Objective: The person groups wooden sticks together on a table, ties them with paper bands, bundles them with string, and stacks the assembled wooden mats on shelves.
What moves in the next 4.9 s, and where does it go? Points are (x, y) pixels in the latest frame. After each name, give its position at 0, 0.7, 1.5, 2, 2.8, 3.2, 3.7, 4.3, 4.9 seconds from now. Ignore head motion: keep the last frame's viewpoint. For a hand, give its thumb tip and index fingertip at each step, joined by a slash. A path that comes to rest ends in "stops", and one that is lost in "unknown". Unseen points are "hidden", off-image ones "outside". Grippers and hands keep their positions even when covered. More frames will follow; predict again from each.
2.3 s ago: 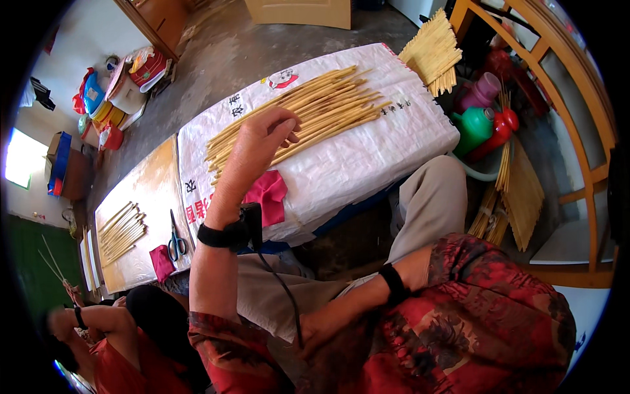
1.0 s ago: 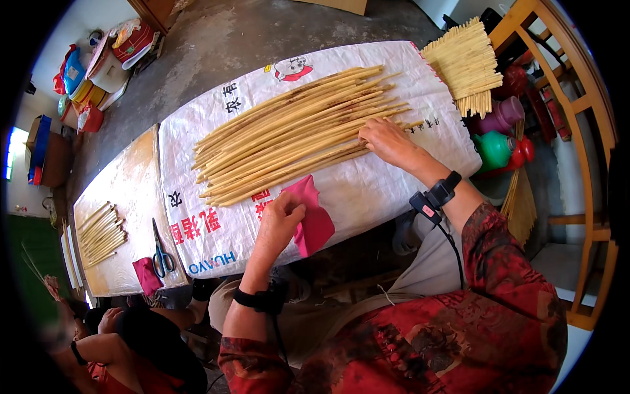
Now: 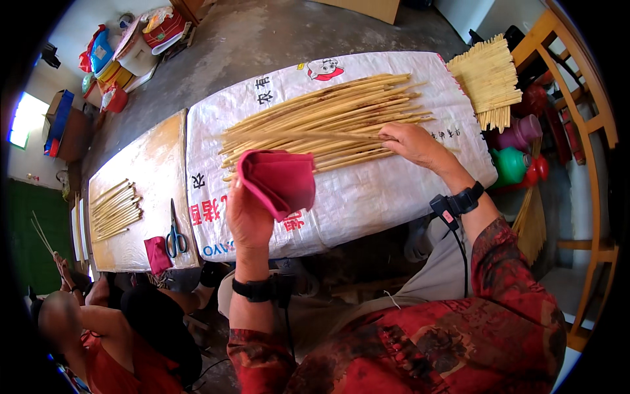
magenta cloth: (279, 181) (334, 192) (330, 197) (328, 199) (337, 228) (333, 214) (331, 211) (337, 211) (349, 204)
pair of long wooden sticks: (330, 138) (328, 111) (351, 97) (343, 135) (338, 166) (338, 166) (338, 159) hidden hidden
large pile of long wooden sticks: (321, 119) (321, 119) (321, 119) (321, 119) (321, 119) (321, 119) (321, 119) (314, 130) (308, 129)
left hand: (242, 181)/(251, 166) (297, 198)/(292, 195) (320, 191)/(314, 189) (326, 209)/(323, 201) (328, 201)/(330, 195) (311, 224)/(311, 212) (287, 220)/(293, 215) (317, 187)/(319, 172) (334, 174)/(334, 163)
right hand: (385, 143)/(385, 137) (371, 151)/(374, 145) (392, 138)/(394, 128) (391, 144)/(385, 130) (349, 195)/(325, 180) (361, 215)/(351, 204) (363, 161)/(352, 151) (344, 167)/(328, 155) (324, 108)/(324, 96)

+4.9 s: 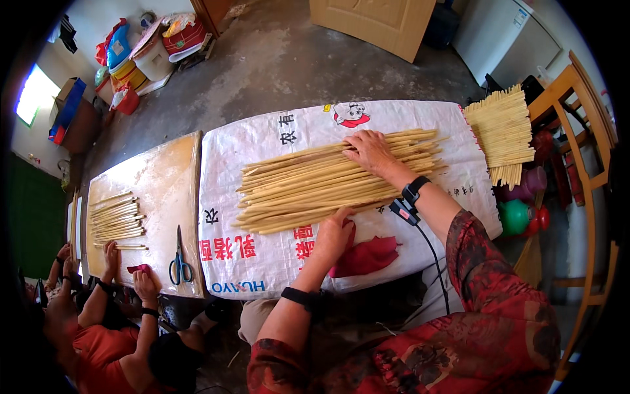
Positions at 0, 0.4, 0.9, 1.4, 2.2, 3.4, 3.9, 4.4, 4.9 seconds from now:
magenta cloth: (364, 256) (368, 245) (364, 255) (366, 259) (377, 259) (359, 258) (351, 260) (359, 256) (355, 255)
large pile of long wooden sticks: (333, 180) (343, 167) (343, 173) (347, 170) (354, 167) stops
left hand: (351, 224)/(352, 213) (354, 204)/(352, 194) (347, 227)/(346, 225) (342, 252)/(341, 249) (377, 239)/(382, 233) (337, 231)/(343, 220) (330, 226)/(341, 220) (314, 222)/(321, 216) (324, 233)/(326, 229)
right hand: (347, 154)/(347, 141) (364, 149)/(363, 139) (352, 197)/(347, 169) (355, 205)/(342, 181) (385, 272)/(378, 244) (378, 268)/(374, 259) (375, 264)/(370, 255) (401, 233)/(397, 230) (392, 232)/(388, 229)

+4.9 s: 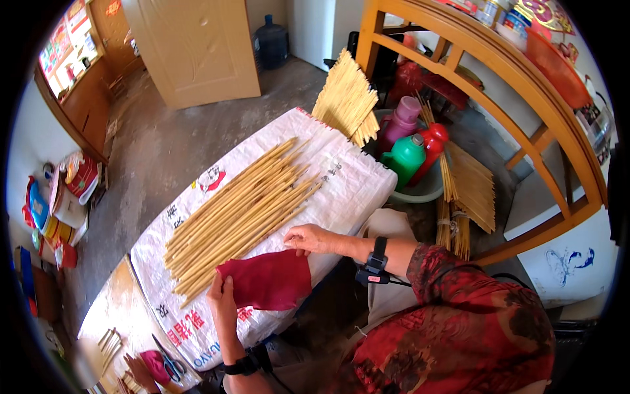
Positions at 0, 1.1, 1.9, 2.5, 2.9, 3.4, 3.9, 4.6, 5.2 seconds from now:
magenta cloth: (267, 281) (280, 279) (279, 280) (282, 283) (283, 283) (283, 282) (284, 276) (275, 279) (275, 279)
pale woven stick mat: (346, 98) (346, 98) (346, 99) (343, 99) (344, 101) (340, 79) (342, 22) (314, 193) (439, 174)
left hand: (229, 278)/(230, 275) (254, 284)/(255, 281) (255, 287)/(256, 284) (259, 288)/(259, 287) (260, 288)/(261, 288) (261, 285)/(261, 284) (267, 278)/(257, 270) (252, 322)/(254, 291) (377, 238)/(378, 218)
right hand: (285, 246)/(285, 245) (329, 193)/(323, 196) (359, 123)/(375, 119) (354, 116)/(354, 115) (358, 116)/(357, 116) (367, 93)/(370, 92) (394, 65)/(393, 58) (412, 218)/(394, 214) (477, 236)/(462, 233)

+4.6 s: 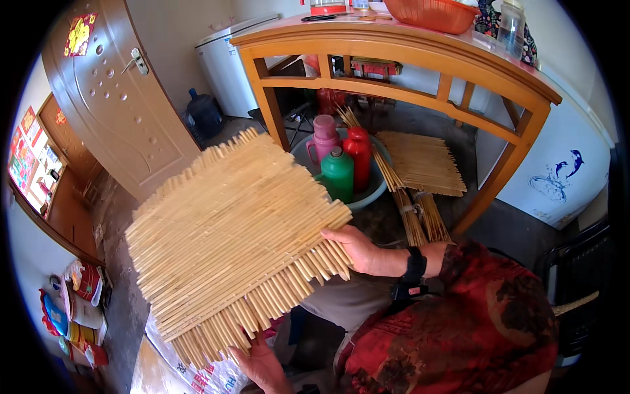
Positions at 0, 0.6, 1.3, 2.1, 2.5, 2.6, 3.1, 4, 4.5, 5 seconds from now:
pale woven stick mat: (236, 241) (337, 181) (374, 96) stops
tan woven stick mat: (421, 163) (421, 163) (421, 163) (421, 163) (421, 163) (421, 163) (421, 163) (416, 162) (428, 165) (446, 163)
left hand: (230, 350)/(229, 328) (294, 259)/(300, 241) (290, 266)/(290, 263) (291, 270)/(290, 266) (287, 277)/(286, 273) (293, 270)/(293, 267) (282, 268)/(281, 267) (283, 272)/(281, 270) (285, 269)/(283, 268) (289, 266)/(287, 264)
right hand: (326, 230)/(315, 231) (419, 214)/(405, 217) (406, 113)/(402, 115) (388, 108)/(384, 108) (395, 126)/(396, 129) (423, 134)/(425, 137) (430, 199)/(428, 210) (410, 192)/(418, 185) (430, 195)/(434, 184) (458, 199)/(461, 201)

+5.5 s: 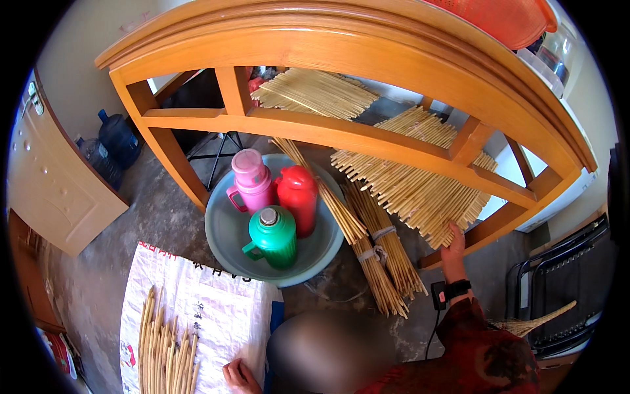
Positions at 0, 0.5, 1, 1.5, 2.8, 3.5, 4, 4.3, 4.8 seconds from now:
tan woven stick mat: (418, 175) (350, 105) (288, 100) (303, 115) stops
left hand: (242, 367)/(240, 364) (245, 370)/(243, 366) (251, 373)/(248, 369) (248, 372)/(246, 369) outside outside outside outside outside
right hand: (451, 224)/(452, 216) (405, 151)/(400, 145) (342, 104)/(332, 103) (317, 121)/(316, 133) outside (196, 386)/(192, 383) (194, 379)/(191, 378) (212, 391)/(205, 389) outside

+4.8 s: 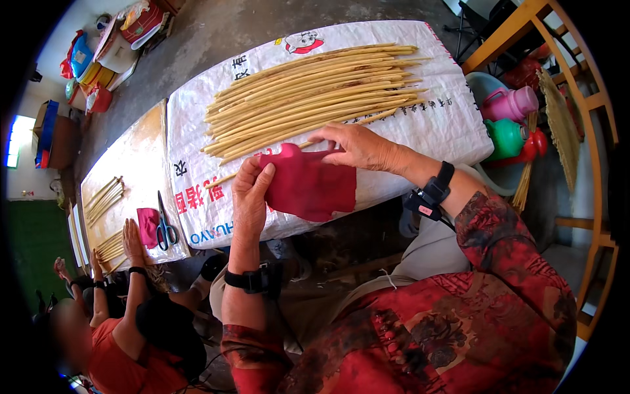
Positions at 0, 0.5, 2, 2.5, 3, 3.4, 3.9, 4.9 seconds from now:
magenta cloth: (309, 183) (324, 152) (332, 167) (347, 155) (336, 155) (328, 165) (328, 176) (317, 189)
left hand: (273, 166)/(275, 162) (254, 155)/(265, 145) (312, 177)/(307, 155) (329, 178)/(333, 174) (329, 179)/(327, 167) (302, 177)/(299, 169) (276, 168)/(283, 160) (283, 167)/(282, 159)
right hand: (325, 164)/(312, 142) (331, 145)/(319, 130) (355, 162)/(345, 150) (365, 149)/(357, 142) (369, 143)/(361, 132) (365, 156)/(354, 145) (344, 162)/(338, 149) (327, 186)/(321, 175)

